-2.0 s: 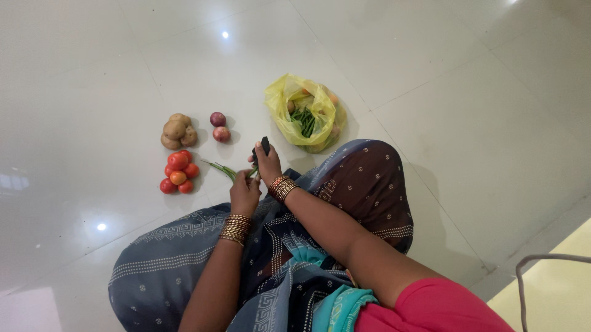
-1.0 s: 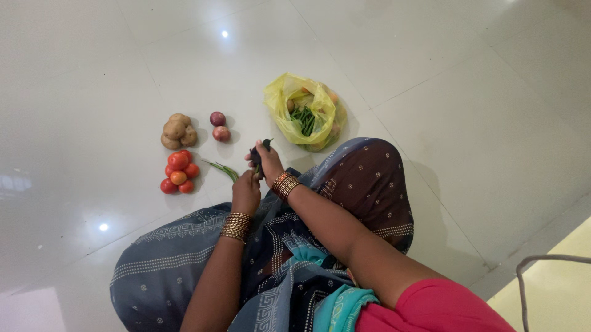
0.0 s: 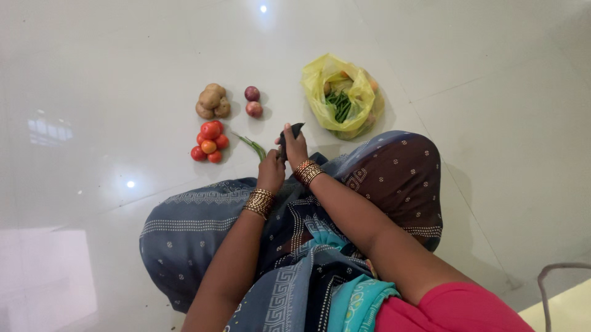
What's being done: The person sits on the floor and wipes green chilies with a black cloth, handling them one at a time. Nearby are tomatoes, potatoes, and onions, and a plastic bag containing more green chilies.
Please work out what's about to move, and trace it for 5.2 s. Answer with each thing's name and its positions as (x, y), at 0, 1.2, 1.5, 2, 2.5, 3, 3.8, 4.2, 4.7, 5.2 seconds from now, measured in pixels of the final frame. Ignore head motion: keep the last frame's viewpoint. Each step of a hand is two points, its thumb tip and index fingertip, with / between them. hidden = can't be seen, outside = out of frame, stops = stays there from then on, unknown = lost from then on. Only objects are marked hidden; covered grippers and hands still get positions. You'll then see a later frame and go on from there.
black cloth: (290, 136) (292, 127) (322, 114) (358, 58) (346, 75) (352, 92) (337, 94) (365, 79) (341, 112) (309, 149)
small bunch of green chilies: (284, 148) (285, 142) (273, 145) (258, 169) (256, 157) stops
small bunch of green chilies: hidden hidden hidden hidden hidden hidden hidden (353, 76) (324, 112) (288, 149)
left hand: (281, 157)/(280, 155) (280, 151)/(281, 153) (261, 148)/(260, 148) (248, 161)/(249, 160) (276, 126)/(277, 116) (274, 212)/(283, 196) (276, 220)/(279, 212) (274, 266)/(281, 259) (298, 156)/(294, 148) (271, 153)/(270, 150)
right hand: (286, 125)/(282, 135) (288, 118)/(283, 129) (328, 100)/(316, 111) (354, 46)/(348, 57) (340, 78)/(346, 76) (354, 98)/(355, 89) (337, 108)/(343, 100) (356, 91)/(364, 89) (334, 126)/(341, 126) (309, 162)/(314, 157)

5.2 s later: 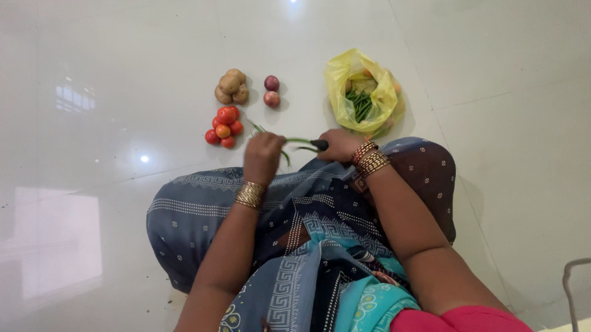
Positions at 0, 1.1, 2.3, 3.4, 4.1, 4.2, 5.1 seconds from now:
black cloth: (320, 145) (301, 133) (286, 141) (286, 141) (291, 145) (288, 145) (300, 140)
small bunch of green chilies: (300, 142) (283, 128) (285, 137) (289, 140) (293, 144) (291, 143) (299, 149)
left hand: (283, 144)/(282, 141) (286, 145)/(291, 148) (283, 148)/(287, 157) (288, 153)/(292, 156) (288, 154)/(287, 155) (287, 155)/(287, 159) (298, 159)/(296, 160)
right hand: (319, 158)/(324, 153) (304, 114)/(289, 119) (293, 136)/(283, 136) (290, 133)/(281, 142) (295, 136)/(287, 143) (293, 139)/(285, 146) (302, 130)/(293, 140)

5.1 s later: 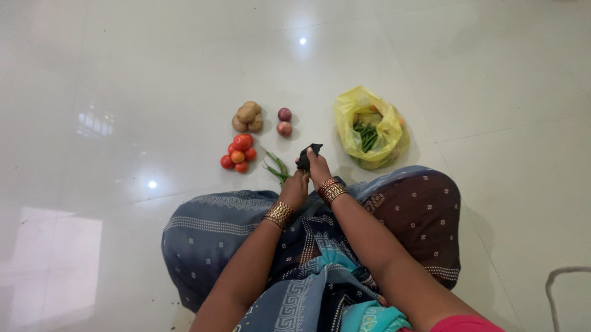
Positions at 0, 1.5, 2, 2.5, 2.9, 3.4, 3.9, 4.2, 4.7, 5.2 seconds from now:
black cloth: (307, 157) (303, 157) (295, 155) (289, 156) (292, 158) (299, 155) (296, 159) (293, 158) (299, 156) (291, 158)
small bunch of green chilies: (306, 165) (303, 165) (296, 157) (292, 154) (295, 155) (302, 157) (298, 156) (294, 157) (302, 159) (294, 154)
left hand: (305, 175)/(302, 176) (303, 175)/(299, 180) (299, 174)/(297, 176) (291, 172)/(290, 178) (288, 172)/(285, 174) (298, 173)/(297, 180) (296, 176)/(294, 180) (294, 179)/(292, 183) (298, 178)/(296, 182) (289, 172)/(288, 176)
right hand: (310, 148)/(301, 157) (305, 150)/(297, 160) (294, 150)/(288, 158) (289, 154)/(281, 163) (292, 151)/(283, 163) (304, 146)/(292, 157) (297, 151)/(291, 165) (293, 153)/(285, 164) (302, 148)/(293, 157) (291, 153)/(284, 162)

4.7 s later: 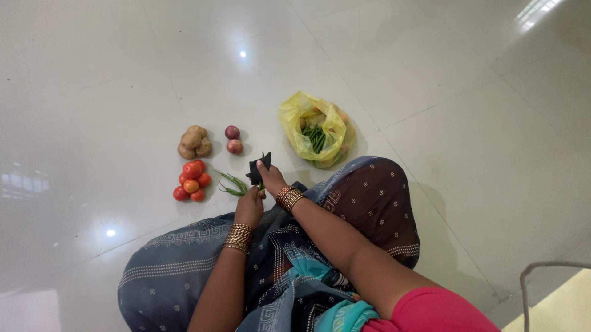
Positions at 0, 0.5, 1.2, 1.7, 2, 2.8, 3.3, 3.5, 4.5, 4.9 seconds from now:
black cloth: (259, 170) (251, 173) (252, 170) (248, 174) (258, 168) (275, 153) (260, 163) (258, 165) (275, 139) (282, 138)
small bunch of green chilies: (261, 172) (253, 169) (256, 169) (252, 170) (259, 177) (273, 170) (260, 183) (259, 184) (277, 157) (282, 157)
left hand: (261, 192)/(260, 196) (251, 188)/(251, 192) (254, 182)/(257, 189) (247, 183)/(251, 188) (258, 185)/(263, 194) (267, 194)/(277, 201) (288, 231)/(295, 221) (288, 231)/(289, 228) (289, 232)/(274, 238) (270, 200)/(266, 202)
right hand: (259, 162)/(253, 172) (249, 168)/(245, 179) (253, 163)/(245, 173) (248, 167)/(241, 180) (260, 159)/(250, 166) (278, 146)/(268, 151) (261, 155)/(251, 163) (259, 157)/(249, 165) (276, 127)/(268, 134) (285, 129)/(275, 133)

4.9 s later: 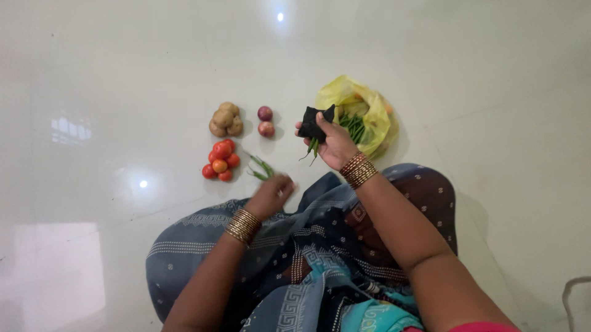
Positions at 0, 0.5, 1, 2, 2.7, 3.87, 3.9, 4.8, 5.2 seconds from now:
black cloth: (315, 124) (292, 143) (288, 148) (297, 152) (293, 154) (290, 155) (291, 155) (292, 153) (287, 160)
small bunch of green chilies: (313, 144) (295, 152) (291, 149) (300, 161) (296, 163) (292, 157) (294, 157) (294, 156) (289, 161)
left hand: (295, 188)/(290, 189) (296, 169)/(293, 168) (287, 168)/(293, 177) (297, 175)/(300, 188) (293, 177)/(297, 191) (291, 175)/(294, 187) (291, 175)/(295, 187) (288, 172)/(288, 177) (288, 174)/(292, 186)
right hand: (320, 115)/(308, 117) (298, 132)/(282, 141) (289, 141)/(278, 157) (297, 144)/(289, 157) (293, 146)/(285, 160) (289, 150)/(283, 160) (290, 148)/(283, 158) (292, 147)/(286, 158) (286, 155)/(283, 168)

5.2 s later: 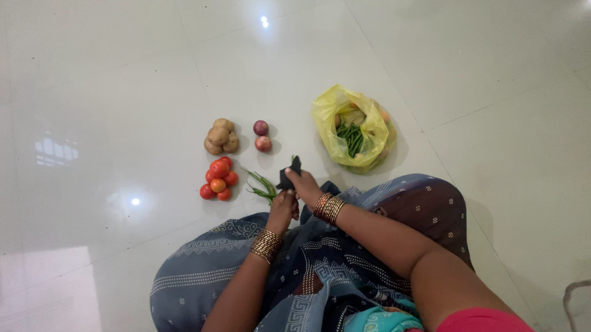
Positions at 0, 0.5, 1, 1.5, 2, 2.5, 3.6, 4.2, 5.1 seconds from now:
black cloth: (289, 175) (285, 177) (290, 171) (292, 166) (286, 169) (289, 168) (288, 169) (296, 161) (292, 168)
small bunch of green chilies: (291, 176) (288, 171) (291, 171) (295, 162) (288, 161) (291, 164) (290, 162) (295, 173) (293, 170)
right hand: (288, 170)/(285, 183) (284, 173)/(279, 184) (288, 163)/(281, 176) (289, 161)/(284, 173) (283, 164)/(281, 178) (286, 163)/(283, 177) (287, 162)/(283, 179) (295, 155)/(288, 168) (289, 161)/(286, 175)

